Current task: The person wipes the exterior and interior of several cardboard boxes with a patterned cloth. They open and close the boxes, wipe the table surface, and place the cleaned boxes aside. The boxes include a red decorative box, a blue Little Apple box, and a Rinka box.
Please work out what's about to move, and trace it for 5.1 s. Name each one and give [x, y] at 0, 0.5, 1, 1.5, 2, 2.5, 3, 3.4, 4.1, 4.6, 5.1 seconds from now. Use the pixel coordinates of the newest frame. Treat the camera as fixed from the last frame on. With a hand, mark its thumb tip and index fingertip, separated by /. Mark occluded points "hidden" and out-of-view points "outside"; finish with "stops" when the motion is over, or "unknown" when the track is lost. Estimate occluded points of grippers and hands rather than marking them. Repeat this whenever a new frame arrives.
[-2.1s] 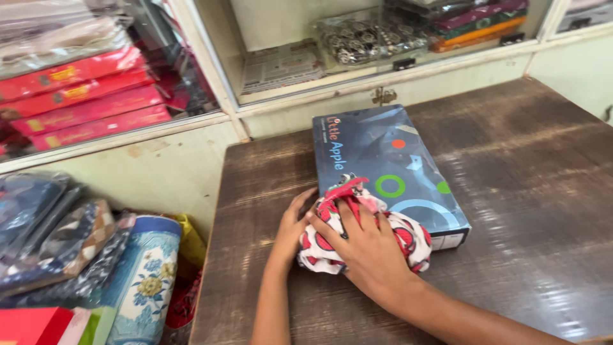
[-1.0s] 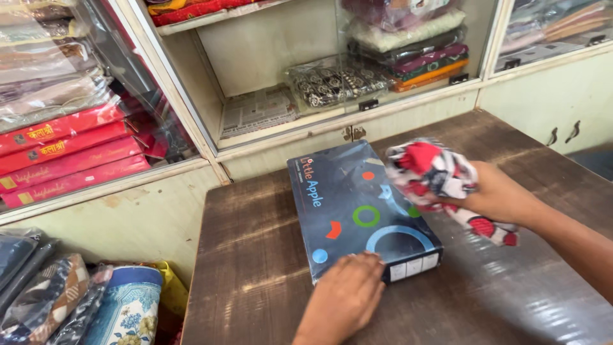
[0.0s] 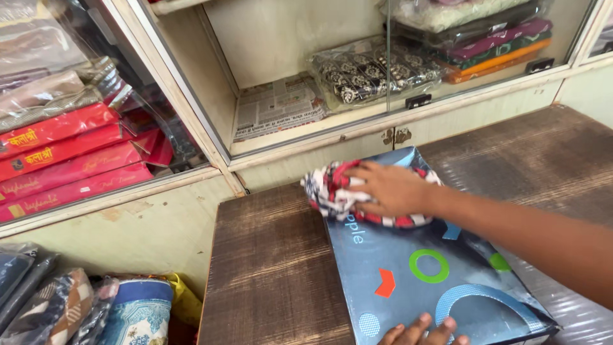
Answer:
red and white patterned cloth: [362, 195] [408, 165] [486, 254] outside [541, 238] [378, 289] [391, 221] [490, 174] [388, 275] [356, 340] [390, 270]
blue Little Apple box lid: [421, 254] [421, 254] [421, 254] [421, 254] [358, 252] [359, 263] [354, 255] [365, 255] [397, 261] [395, 250] [388, 251]
right hand: [359, 208]/[342, 192] [386, 170]/[394, 142] [452, 245]/[477, 213] [548, 323]/[534, 307] [522, 206]/[500, 210] [367, 321]/[365, 285] [398, 250]/[399, 207] [470, 172]/[481, 141] [395, 296]/[389, 249] outside/[355, 324] [426, 302]/[392, 253]

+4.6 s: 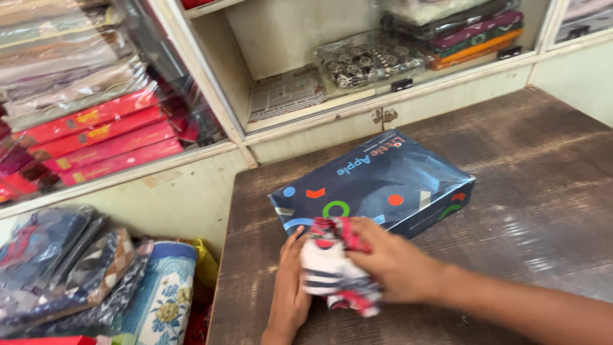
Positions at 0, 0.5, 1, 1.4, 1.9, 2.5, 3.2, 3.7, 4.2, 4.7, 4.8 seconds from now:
red and white patterned cloth: [339, 264] [372, 220] [427, 189] [448, 203] [455, 215] [439, 285] [530, 200] [420, 215] [422, 188] [415, 248] [411, 243]
blue Little Apple box lid: [370, 195] [366, 199] [355, 200] [346, 210] [345, 213] [346, 210] [354, 205] [332, 203] [328, 207] [303, 190] [303, 191]
left hand: [305, 264]/[307, 238] [336, 277]/[319, 247] [330, 269]/[312, 241] [420, 242]/[389, 205] [415, 237]/[385, 204] [399, 224]/[389, 195] [390, 247]/[380, 233] [439, 264]/[409, 229] [395, 267]/[395, 241] [329, 238]/[315, 220] [354, 237]/[332, 212]
right hand: [358, 290]/[338, 251] [400, 245]/[374, 206] [453, 213]/[424, 167] [461, 230]/[456, 183] [469, 229]/[468, 203] [477, 307]/[464, 279] [553, 225]/[543, 167] [431, 229]/[413, 187] [433, 200]/[419, 170] [427, 260]/[406, 214] [421, 256]/[407, 208]

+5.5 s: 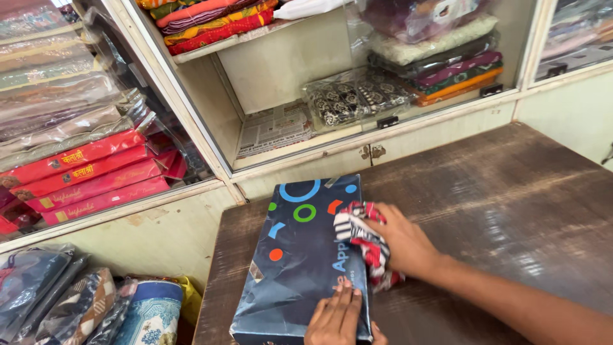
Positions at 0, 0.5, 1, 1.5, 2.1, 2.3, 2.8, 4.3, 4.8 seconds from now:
red and white patterned cloth: [367, 242] [365, 189] [505, 213] [391, 217] [329, 221] [324, 231] [348, 212] [298, 260] [477, 236]
blue Little Apple box lid: [305, 251] [306, 255] [344, 234] [328, 248] [328, 248] [328, 248] [326, 244] [353, 237] [356, 241]
left hand: [369, 321]/[353, 291] [368, 324]/[355, 301] [300, 304]/[307, 283] [412, 248]/[355, 214] [326, 261]/[317, 227] [270, 268]/[265, 252] [278, 267]/[265, 248] [273, 276]/[272, 254] [267, 274]/[256, 256]
right hand: [378, 256]/[359, 217] [376, 188]/[364, 174] [511, 219]/[498, 200] [399, 225]/[389, 205] [324, 227]/[319, 206] [315, 223]/[311, 208] [347, 224]/[342, 202] [298, 282]/[295, 252] [452, 231]/[443, 208]

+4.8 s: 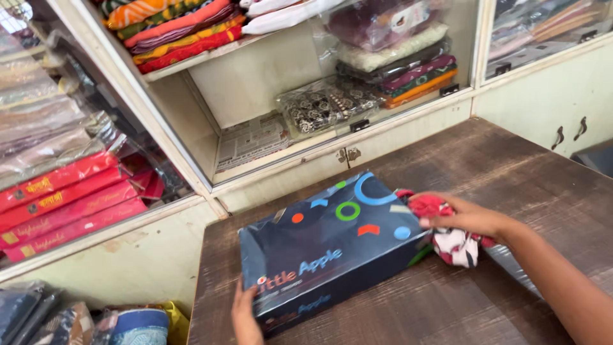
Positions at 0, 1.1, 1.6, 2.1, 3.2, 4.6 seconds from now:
red and white patterned cloth: [446, 226] [420, 227] [386, 266] [407, 207] [460, 209] [572, 206]
blue Little Apple box lid: [330, 241] [356, 249] [305, 244] [330, 263] [309, 250] [328, 250]
left hand: [251, 286]/[239, 270] [330, 337]/[326, 297] [342, 286]/[315, 266] outside/[336, 326] [369, 311]/[350, 294] [259, 265]/[273, 265]
right hand: [423, 224]/[414, 204] [380, 213]/[372, 209] [345, 258]/[333, 247] [388, 189]/[394, 181] [447, 203]/[444, 173] [393, 227]/[382, 236]

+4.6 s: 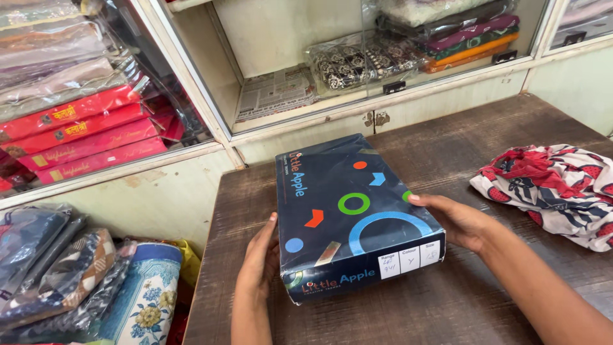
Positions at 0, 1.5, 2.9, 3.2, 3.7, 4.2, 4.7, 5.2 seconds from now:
red and white patterned cloth: [551, 190] [551, 190] [551, 190] [551, 190] [551, 190] [551, 190] [595, 159] [304, 260]
blue Little Apple box lid: [350, 209] [461, 136] [455, 171] stops
blue box base with white interior: hidden [334, 216] [314, 205] [314, 205] [314, 205] [314, 205] [312, 208] [327, 221]
white printed tissue paper: hidden [332, 200] [398, 161] [454, 171] outside hidden hidden hidden
left hand: [272, 217]/[285, 219] [310, 243]/[281, 224] [302, 220]/[297, 217] [391, 250]/[382, 215] [529, 295]/[554, 265] [478, 254]/[479, 221] [272, 237]/[266, 216] [279, 229]/[268, 206]
right hand: [414, 198]/[400, 206] [540, 155]/[520, 153] [450, 165]/[442, 162] [531, 197]/[515, 193] outside outside [585, 173]/[609, 150] [340, 264]/[312, 225]

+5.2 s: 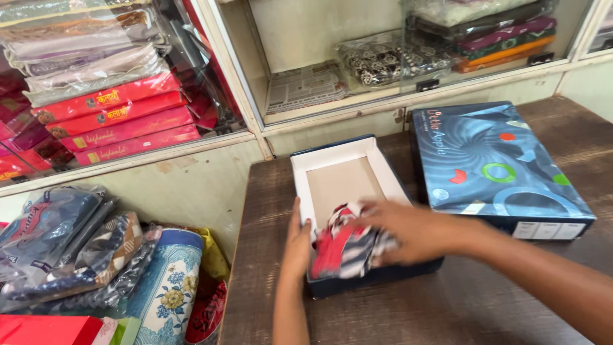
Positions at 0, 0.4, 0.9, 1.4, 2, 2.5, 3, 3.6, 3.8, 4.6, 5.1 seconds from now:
red and white patterned cloth: [351, 243] [339, 232] [365, 189] [350, 249] [602, 122] [604, 187] [604, 187] [604, 187] [604, 187] [604, 187] [608, 191]
blue Little Apple box lid: [493, 169] [493, 169] [493, 169] [493, 169] [493, 169] [493, 169] [476, 156] [343, 203] [336, 207] [331, 219] [306, 206]
blue box base with white interior: [359, 213] [363, 214] [365, 214] [357, 213] [342, 216] [347, 216] [347, 216] [347, 216] [347, 216] hidden hidden
left hand: [310, 218]/[299, 196] [310, 229]/[299, 203] [309, 242]/[304, 210] [311, 231]/[302, 208] [294, 229]/[288, 204] [410, 207]/[392, 194] [413, 185]/[402, 189] [278, 218]/[275, 216] [266, 225]/[266, 221] [277, 233]/[269, 213] [283, 235]/[257, 225]
right hand: [376, 252]/[350, 214] [340, 224]/[309, 213] [362, 194]/[348, 164] [355, 250]/[348, 223] outside [540, 198]/[566, 180] [558, 193]/[534, 196] [421, 233]/[414, 225] [406, 244]/[405, 233] [389, 233]/[384, 206] [573, 205]/[594, 167]

